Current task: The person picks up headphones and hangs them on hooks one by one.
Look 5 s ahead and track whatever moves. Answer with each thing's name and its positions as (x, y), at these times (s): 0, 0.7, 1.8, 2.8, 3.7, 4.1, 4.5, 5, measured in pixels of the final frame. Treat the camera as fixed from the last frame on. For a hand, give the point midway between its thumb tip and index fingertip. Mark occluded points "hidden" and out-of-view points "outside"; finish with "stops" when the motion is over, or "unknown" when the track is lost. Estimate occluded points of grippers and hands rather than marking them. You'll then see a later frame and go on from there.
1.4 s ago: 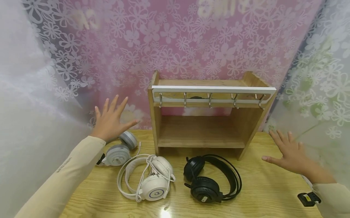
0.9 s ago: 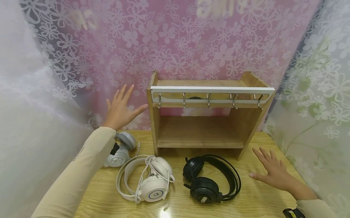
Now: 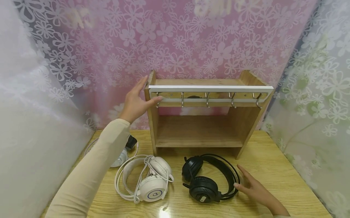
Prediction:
black headphones: (210, 178) (210, 178) (208, 177) (206, 177) (206, 177) (209, 173) (210, 172) (224, 159)
right hand: (239, 172) (237, 174) (236, 177) (235, 176) (234, 173) (236, 168) (238, 165) (256, 155)

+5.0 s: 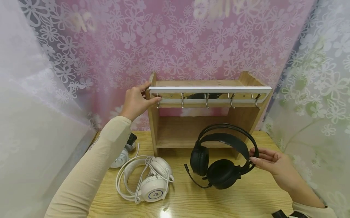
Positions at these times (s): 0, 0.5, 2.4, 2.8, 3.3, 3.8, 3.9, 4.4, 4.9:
black headphones: (223, 157) (241, 147) hidden (250, 134) stops
right hand: (254, 154) (275, 144) unknown

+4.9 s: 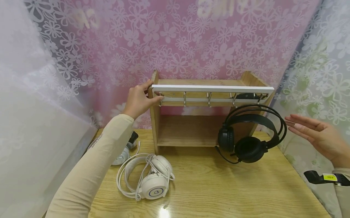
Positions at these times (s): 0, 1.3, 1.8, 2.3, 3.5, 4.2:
left hand: (162, 88) (162, 88) (162, 88) (162, 89) (143, 107) (135, 130)
right hand: (295, 120) (275, 91) (270, 89) stops

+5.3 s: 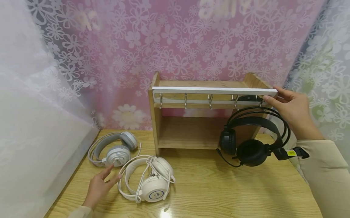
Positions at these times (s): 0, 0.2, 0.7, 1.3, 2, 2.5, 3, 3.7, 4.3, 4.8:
white headphones with wrapped cable: (147, 179) (147, 179) (147, 179) (147, 179) (147, 178) (148, 178) (149, 177) (152, 177) (155, 175) (159, 172)
left hand: (122, 168) (123, 173) (123, 180) (124, 180) (123, 180) (125, 183) (126, 182) (128, 178) (132, 174) (138, 166)

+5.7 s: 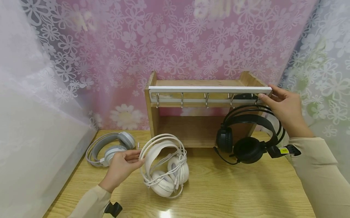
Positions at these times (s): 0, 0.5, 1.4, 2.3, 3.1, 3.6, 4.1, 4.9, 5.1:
white headphones with wrapped cable: (165, 165) (170, 163) (195, 156) (208, 142) (206, 141) (204, 138) (204, 135) stops
left hand: (148, 155) (154, 150) (177, 137) (191, 122) (191, 117) stops

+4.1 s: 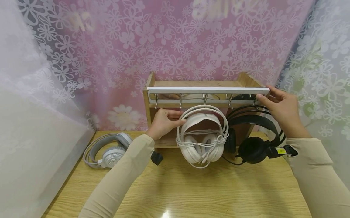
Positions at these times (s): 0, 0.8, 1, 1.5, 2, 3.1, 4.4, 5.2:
left hand: (189, 117) (187, 116) (187, 117) (180, 118) (161, 125) (138, 139) (97, 150) (88, 160)

